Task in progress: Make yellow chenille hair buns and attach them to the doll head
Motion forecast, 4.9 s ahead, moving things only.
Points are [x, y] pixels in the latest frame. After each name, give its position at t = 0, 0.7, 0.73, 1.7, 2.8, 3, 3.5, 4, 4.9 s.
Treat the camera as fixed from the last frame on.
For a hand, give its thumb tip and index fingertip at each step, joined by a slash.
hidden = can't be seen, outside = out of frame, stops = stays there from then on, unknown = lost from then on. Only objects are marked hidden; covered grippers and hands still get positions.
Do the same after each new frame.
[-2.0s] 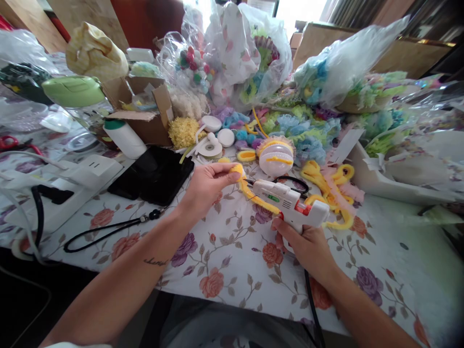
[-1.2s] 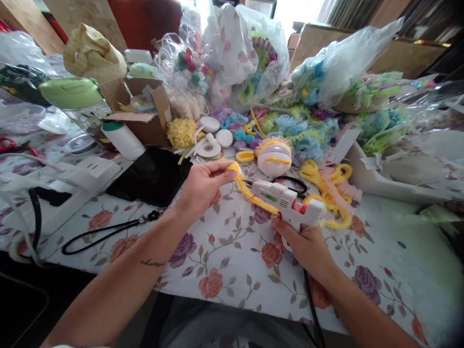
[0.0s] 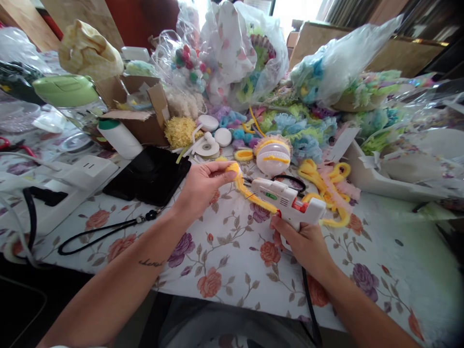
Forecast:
white hot glue gun: [287, 201] [283, 201] [285, 200] hidden outside stops
yellow chenille strand with wound bun: [241, 185] [237, 178] [238, 177] [246, 184] [259, 194] [260, 196] [262, 197] [262, 198] [261, 201]
left hand: [240, 173]/[237, 164] [236, 167]/[234, 162] [236, 166]/[234, 161] [244, 174]/[237, 168] [258, 191]/[259, 182] [259, 191]/[259, 183] [260, 194]/[261, 186] [261, 193]/[264, 185] [261, 203]/[262, 190]

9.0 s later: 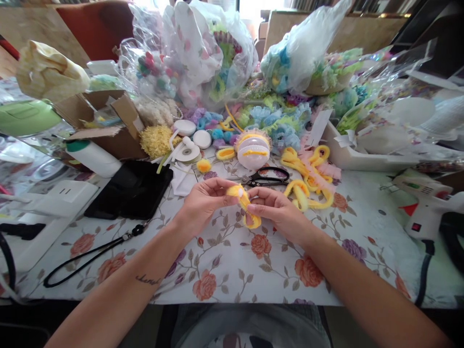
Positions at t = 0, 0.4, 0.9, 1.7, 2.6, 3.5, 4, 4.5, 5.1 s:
yellow chenille strand with wound bun: [241, 197] [243, 197] [245, 196] [241, 196] [224, 178] [238, 192] [239, 194] stops
left hand: [241, 199]/[236, 187] [244, 201]/[238, 191] [242, 193]/[241, 189] [238, 196]/[237, 186] [219, 173]/[217, 168] [238, 192]/[236, 185] stops

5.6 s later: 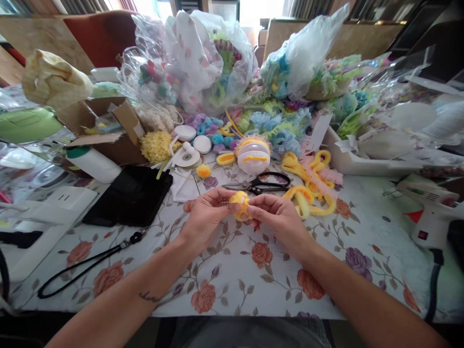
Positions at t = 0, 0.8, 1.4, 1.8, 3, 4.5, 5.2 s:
yellow chenille strand with wound bun: [241, 204] [243, 198] [243, 198] [243, 200] [248, 202] [220, 185] [228, 193]
left hand: [244, 203]/[239, 197] [248, 205]/[244, 197] [242, 199]/[238, 198] [243, 200]/[238, 201] [246, 203]/[246, 197] [215, 178]/[216, 173] [228, 188]/[231, 181]
right hand: [248, 206]/[246, 208] [248, 208]/[245, 213] [248, 207]/[245, 216] [250, 210]/[248, 225] [249, 213]/[251, 226] [229, 238]/[231, 242] [244, 212]/[239, 201]

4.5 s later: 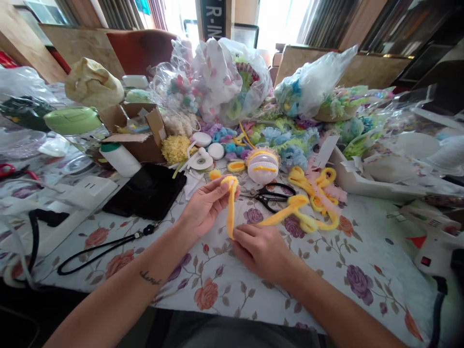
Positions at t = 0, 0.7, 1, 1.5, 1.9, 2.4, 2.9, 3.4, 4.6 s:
yellow chenille strand with wound bun: [232, 189] [239, 197] [242, 201] [224, 184] [234, 193] [227, 188] [226, 186] [230, 183] [232, 186]
black-handled scissors: [270, 196] [270, 196] [270, 196] [270, 196] [270, 195] [282, 191] [276, 201] [269, 212] [267, 216]
left hand: [229, 182]/[231, 178] [240, 192]/[243, 186] [243, 196]/[246, 189] [224, 177]/[226, 173] [234, 186]/[235, 183] [228, 182]/[229, 178] [230, 181]/[231, 176] [234, 184]/[232, 174] [233, 184]/[234, 176]
right hand: [236, 239]/[237, 244] [252, 216]/[248, 206] [263, 207]/[261, 208] [276, 210]/[285, 225] [290, 198]/[280, 191] [281, 196]/[284, 193] unknown

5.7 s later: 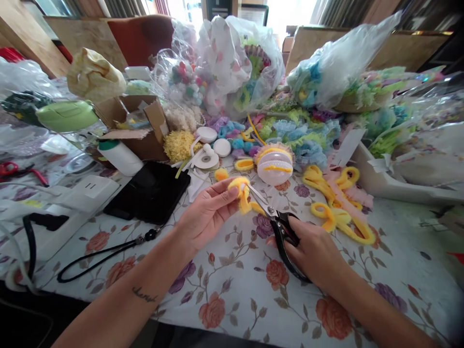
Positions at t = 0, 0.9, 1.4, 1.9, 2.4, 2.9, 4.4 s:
yellow chenille strand with wound bun: [242, 190] [243, 192] [243, 193] [244, 195] [243, 196] [241, 198] [243, 200]
left hand: [240, 188]/[242, 182] [240, 189]/[246, 185] [238, 189]/[245, 187] [239, 190]/[247, 185] [240, 191]/[246, 189] stops
right hand: [282, 237]/[290, 242] [283, 238]/[286, 242] [283, 234]/[291, 241] [284, 236]/[294, 243] [286, 236]/[296, 243] [286, 234]/[307, 245] [286, 233]/[307, 243]

